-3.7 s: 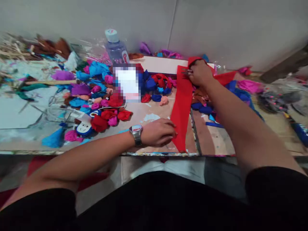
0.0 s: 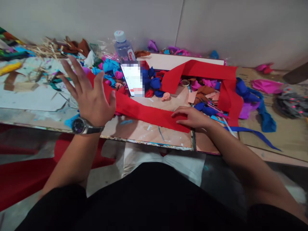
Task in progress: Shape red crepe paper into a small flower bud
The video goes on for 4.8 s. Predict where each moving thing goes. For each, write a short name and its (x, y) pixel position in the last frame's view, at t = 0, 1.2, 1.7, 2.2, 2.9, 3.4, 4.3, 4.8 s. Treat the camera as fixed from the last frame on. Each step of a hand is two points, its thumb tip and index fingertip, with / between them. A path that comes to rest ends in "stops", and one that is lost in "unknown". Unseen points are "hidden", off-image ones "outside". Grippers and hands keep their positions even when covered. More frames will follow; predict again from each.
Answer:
cut red crepe paper strip: (137, 110) (131, 106) (131, 108) (137, 110) (138, 109) (133, 109) (124, 105) (127, 107)
left hand: (119, 95)/(109, 74) (181, 142)/(182, 143) (180, 139)/(179, 138) (178, 138)/(169, 138) (178, 140)/(169, 139) (177, 122)/(170, 122) (166, 117)/(166, 104) (163, 116)/(169, 112)
right hand: (176, 123)/(171, 119) (175, 120)/(172, 113) (175, 119)/(171, 113) (177, 119)/(173, 114) (179, 120)/(173, 116) (173, 117)/(169, 111) (170, 113)/(168, 105) (170, 112)/(170, 106)

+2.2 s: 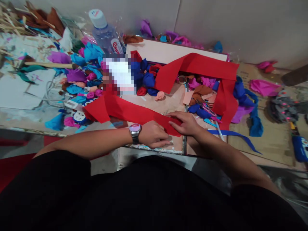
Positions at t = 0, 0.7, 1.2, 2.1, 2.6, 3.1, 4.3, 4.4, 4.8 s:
cut red crepe paper strip: (128, 112) (129, 111) (123, 110) (114, 105) stops
left hand: (169, 144)/(161, 141) (169, 145)/(161, 143) (169, 127)/(163, 124) (159, 118)/(160, 104) (156, 118)/(163, 113) (157, 118)/(162, 112) (159, 123)/(162, 109) stops
right hand: (170, 123)/(166, 117) (172, 123)/(166, 120) (166, 118)/(163, 111) (164, 113)/(162, 105) (164, 113)/(163, 106) (164, 113)/(164, 111) (163, 115)/(161, 114) (163, 114)/(161, 114) (165, 113)/(161, 114)

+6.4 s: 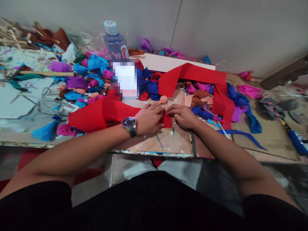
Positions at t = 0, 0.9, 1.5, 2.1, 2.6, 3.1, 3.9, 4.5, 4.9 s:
right hand: (174, 114)/(165, 117) (173, 114)/(165, 116) (173, 114)/(165, 116) (174, 114)/(168, 118) (175, 114)/(173, 119) (176, 112)/(171, 116) (175, 115)/(169, 117) (174, 114)/(170, 117) (176, 117)/(170, 121)

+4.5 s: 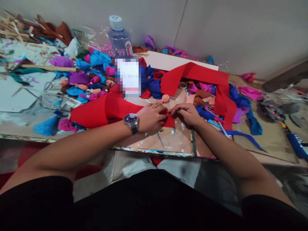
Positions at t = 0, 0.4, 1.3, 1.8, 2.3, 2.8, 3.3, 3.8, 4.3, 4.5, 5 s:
left hand: (164, 122)/(167, 118) (163, 122)/(168, 117) (164, 122)/(164, 115) (164, 121)/(166, 116) (164, 121)/(166, 116) (164, 121)/(166, 116) (164, 122)/(165, 115) (164, 122)/(163, 113) stops
right hand: (176, 113)/(172, 115) (178, 116)/(172, 120) (176, 114)/(175, 115) (172, 115)/(170, 115) (171, 115)/(169, 113) (171, 114)/(168, 112) (169, 115)/(168, 113) stops

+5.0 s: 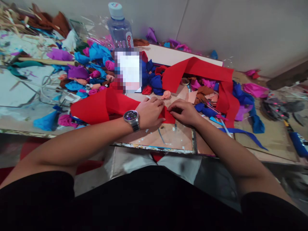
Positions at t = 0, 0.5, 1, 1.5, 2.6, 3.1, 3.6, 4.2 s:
left hand: (165, 119)/(164, 108) (165, 118)/(167, 110) (165, 119)/(167, 109) (165, 119)/(167, 109) (164, 119)/(166, 110) (165, 119)/(166, 108) (164, 112)/(165, 107) (164, 112)/(166, 110)
right hand: (171, 113)/(168, 111) (171, 112)/(168, 111) (171, 114)/(168, 112) (176, 112)/(172, 114) (178, 114)/(173, 117) (172, 112)/(168, 106) (170, 114)/(167, 110) (171, 114)/(167, 114)

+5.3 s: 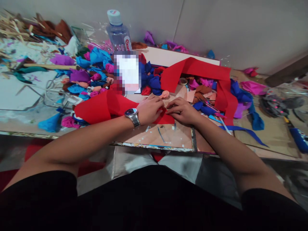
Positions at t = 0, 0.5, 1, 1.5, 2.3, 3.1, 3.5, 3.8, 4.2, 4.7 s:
left hand: (162, 109)/(163, 108) (162, 109)/(164, 109) (162, 108)/(164, 111) (161, 108)/(165, 112) (161, 108)/(165, 111) (161, 107)/(165, 109) (161, 109)/(164, 106) (160, 108)/(166, 104) (157, 105)/(166, 101) (165, 110)/(164, 109)
right hand: (169, 113)/(165, 115) (169, 113)/(165, 114) (169, 113)/(165, 114) (169, 113)/(165, 114) (169, 113)/(165, 114) (170, 111)/(165, 112) (171, 111)/(165, 112) (171, 111)/(166, 107) (169, 111)/(168, 109) (168, 111)/(167, 112)

